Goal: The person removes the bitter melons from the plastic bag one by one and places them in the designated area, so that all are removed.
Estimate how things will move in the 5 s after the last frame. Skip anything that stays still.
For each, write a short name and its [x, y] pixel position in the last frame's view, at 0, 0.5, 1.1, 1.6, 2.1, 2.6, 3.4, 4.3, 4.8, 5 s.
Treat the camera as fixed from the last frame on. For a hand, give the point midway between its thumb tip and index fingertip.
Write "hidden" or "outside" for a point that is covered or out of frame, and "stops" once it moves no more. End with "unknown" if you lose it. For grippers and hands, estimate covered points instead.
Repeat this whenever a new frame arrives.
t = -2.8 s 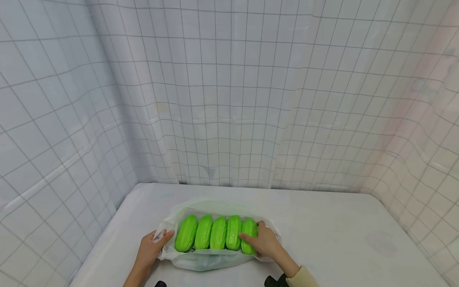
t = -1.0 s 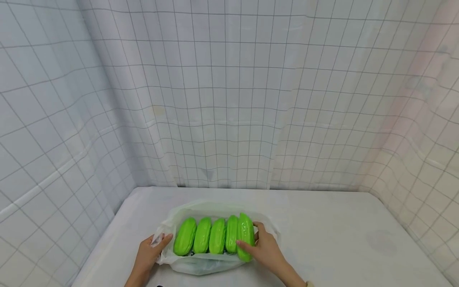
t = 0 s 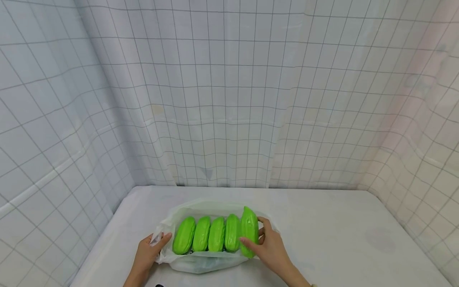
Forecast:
green bitter melon: [249, 232] [257, 229] [271, 223] [283, 217] [291, 219] [294, 225] [294, 232] stops
right hand: [241, 226] [251, 223] [265, 217] [277, 212] [285, 213] [287, 219] [286, 225] [284, 228] [287, 227] [287, 228]

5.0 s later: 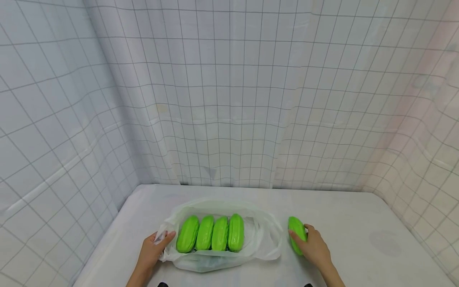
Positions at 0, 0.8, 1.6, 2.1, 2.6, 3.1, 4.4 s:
right hand: [291, 228] [291, 227] [291, 220] [282, 215] [270, 214] [255, 218] [232, 219]

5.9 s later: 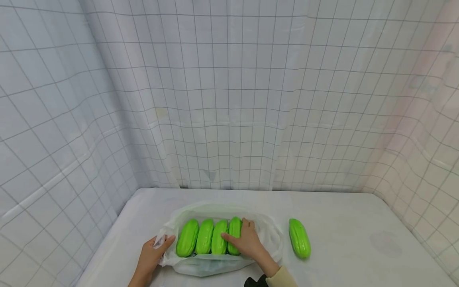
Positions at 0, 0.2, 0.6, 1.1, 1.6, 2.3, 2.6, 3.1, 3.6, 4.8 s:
green bitter melon: [235, 235] [235, 236] [236, 235] [236, 236] [236, 234] [236, 234] [236, 234] [239, 233] [242, 231] [260, 224]
right hand: [226, 226] [227, 226] [228, 227] [229, 228] [229, 226] [229, 225] [229, 225] [230, 223] [234, 222] [254, 215]

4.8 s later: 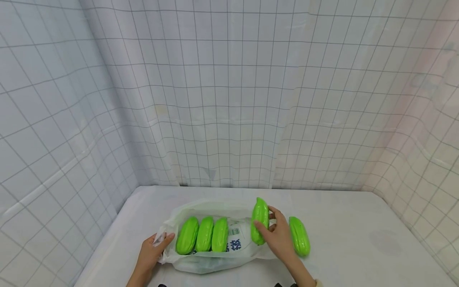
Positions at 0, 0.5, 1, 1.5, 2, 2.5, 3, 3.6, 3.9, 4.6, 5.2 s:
green bitter melon: [260, 222] [272, 221] [281, 219] [291, 217] [301, 217] [308, 220] [313, 224] [315, 230] [315, 231] stops
right hand: [254, 213] [265, 212] [275, 211] [283, 209] [293, 209] [302, 213] [307, 217] [308, 223] [308, 225] stops

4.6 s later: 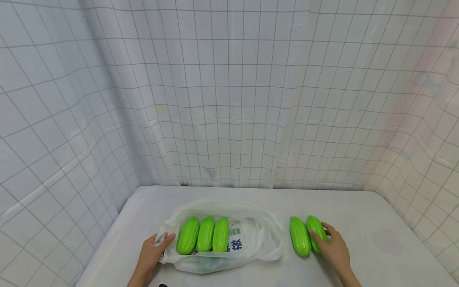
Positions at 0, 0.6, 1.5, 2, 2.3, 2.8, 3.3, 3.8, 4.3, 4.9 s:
right hand: [309, 227] [309, 228] [312, 230] [313, 230] [314, 227] [315, 220] [308, 214] [293, 210] [272, 208] [249, 210]

